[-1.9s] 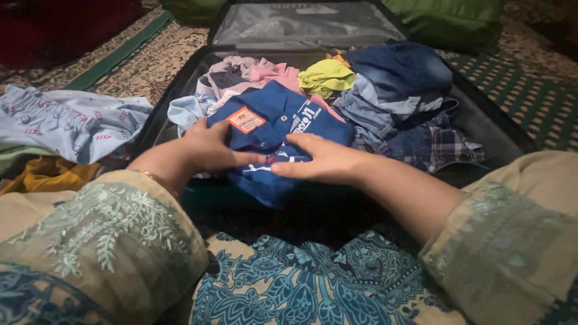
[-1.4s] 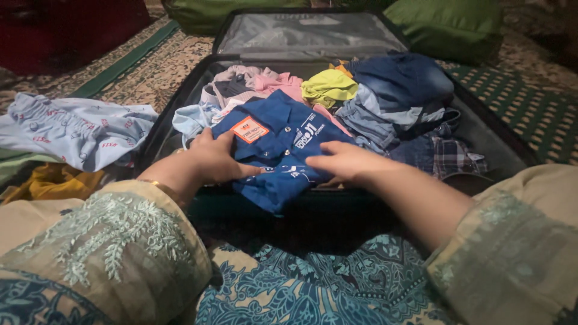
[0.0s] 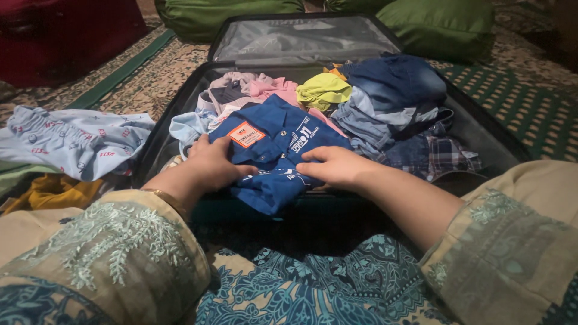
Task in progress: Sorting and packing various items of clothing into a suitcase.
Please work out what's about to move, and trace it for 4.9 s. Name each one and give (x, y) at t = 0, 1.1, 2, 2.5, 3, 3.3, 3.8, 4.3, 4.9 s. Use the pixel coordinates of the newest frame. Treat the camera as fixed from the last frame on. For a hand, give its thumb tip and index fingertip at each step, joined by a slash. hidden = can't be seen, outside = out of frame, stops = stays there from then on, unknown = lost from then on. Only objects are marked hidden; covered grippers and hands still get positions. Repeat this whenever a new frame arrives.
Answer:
blue printed polo shirt: (275, 149) (272, 151) (277, 155) (266, 154) (256, 152) (252, 142) (191, 103) (145, 118) (111, 129)
left hand: (256, 175)/(226, 139) (215, 148)/(213, 132) (284, 172)/(265, 152) (308, 183)/(288, 160) (292, 167)/(277, 167) (269, 152)/(269, 156) (157, 93)/(179, 90) unknown
right hand: (299, 170)/(303, 161) (300, 170)/(304, 162) (309, 154)/(332, 138) (324, 142)/(322, 137) (293, 148)/(267, 135) (289, 153)/(285, 135) (301, 137)/(290, 152) (287, 147)/(281, 160) (285, 155)/(280, 166)

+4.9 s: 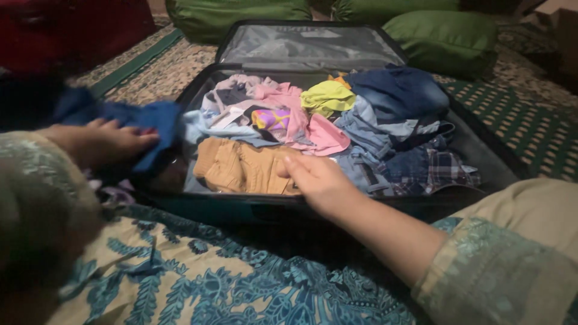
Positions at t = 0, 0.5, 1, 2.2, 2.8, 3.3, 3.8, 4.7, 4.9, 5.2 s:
blue printed polo shirt: (122, 126) (80, 138) (69, 148) stops
tan trousers: (248, 168) (248, 168) (248, 168) (298, 153) (291, 134) (289, 138) (332, 137) (317, 137) (327, 135) (330, 134)
left hand: (136, 170)/(150, 153) (97, 182)/(94, 145) (193, 132)/(188, 132) (289, 151)/(284, 124) (255, 88)/(258, 86) (260, 64)/(270, 64) (290, 151)/(279, 137) (303, 100)/(299, 97) (298, 113)/(297, 127) (283, 130)/(289, 142)
right hand: (289, 161)/(284, 171) (290, 165)/(287, 173) (313, 159)/(306, 156) (310, 152)/(305, 123) (320, 134)/(318, 124) (340, 101)/(328, 97) (406, 101)/(369, 86) (352, 97)/(330, 86) (383, 94)/(357, 90) (407, 95)/(384, 88)

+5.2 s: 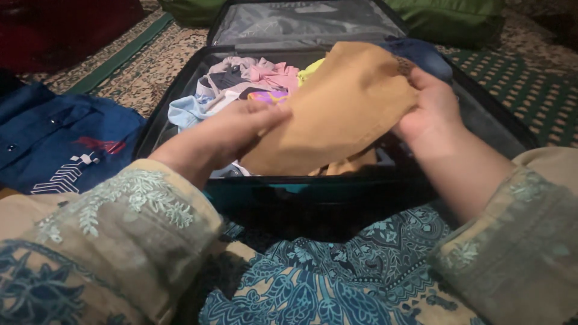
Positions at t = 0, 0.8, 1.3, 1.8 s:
tan trousers: (332, 113) (362, 118) (355, 102) (311, 122)
left hand: (283, 112)/(291, 124) (285, 133)/(290, 140) (277, 116)/(285, 109) (286, 97)/(276, 70)
right hand: (412, 69)/(387, 62) (450, 58)/(425, 47) (425, 52)/(398, 69) (355, 67)/(324, 77)

